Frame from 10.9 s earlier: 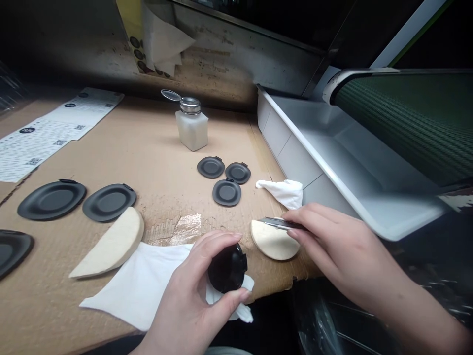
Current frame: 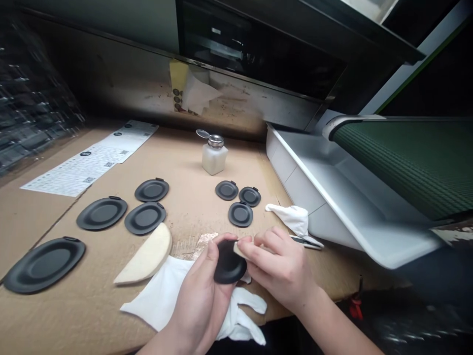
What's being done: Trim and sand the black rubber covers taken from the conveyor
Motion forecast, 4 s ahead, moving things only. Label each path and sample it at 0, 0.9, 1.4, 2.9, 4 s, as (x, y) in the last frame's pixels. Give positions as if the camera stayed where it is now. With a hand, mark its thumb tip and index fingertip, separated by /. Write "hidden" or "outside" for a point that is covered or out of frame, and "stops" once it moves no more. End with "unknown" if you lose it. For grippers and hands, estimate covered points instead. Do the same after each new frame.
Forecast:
black oval rubber cover: (228, 262) (230, 264) (228, 264) (239, 269) (231, 272)
half-round cream sanding pad: (242, 249) (253, 280) (244, 283) (251, 253) (297, 247)
left hand: (218, 241)/(234, 237) (216, 243)/(233, 239) (216, 243)/(235, 241) (223, 241)/(245, 241) (210, 242)/(240, 237)
right hand: (253, 258)/(240, 251) (260, 280)/(247, 278) (252, 285)/(241, 283) (255, 263)/(247, 257) (293, 246)/(293, 236)

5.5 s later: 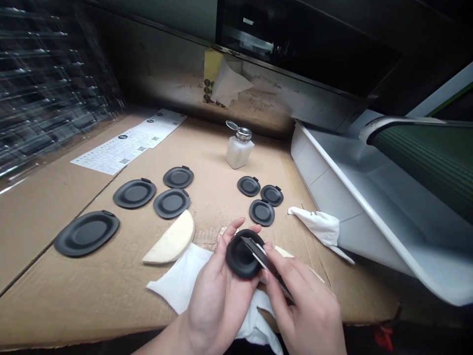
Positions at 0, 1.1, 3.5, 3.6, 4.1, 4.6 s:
black oval rubber cover: (245, 253) (244, 254) (253, 269) (254, 269) (258, 270) (261, 267)
metal utility knife: (268, 265) (258, 268) (298, 253) (298, 253) hidden hidden
small white cloth: (318, 225) (318, 225) (258, 135) (273, 144) (262, 243) (261, 242)
left hand: (228, 236)/(239, 223) (233, 236)/(246, 230) (234, 236)/(264, 241) (236, 236)/(263, 240) (248, 240)/(277, 255) (254, 242)/(270, 237)
right hand: (269, 275)/(264, 249) (266, 277)/(257, 255) (250, 122)/(248, 125) (256, 129)/(256, 132) (269, 240)/(262, 245) (273, 239)/(275, 248)

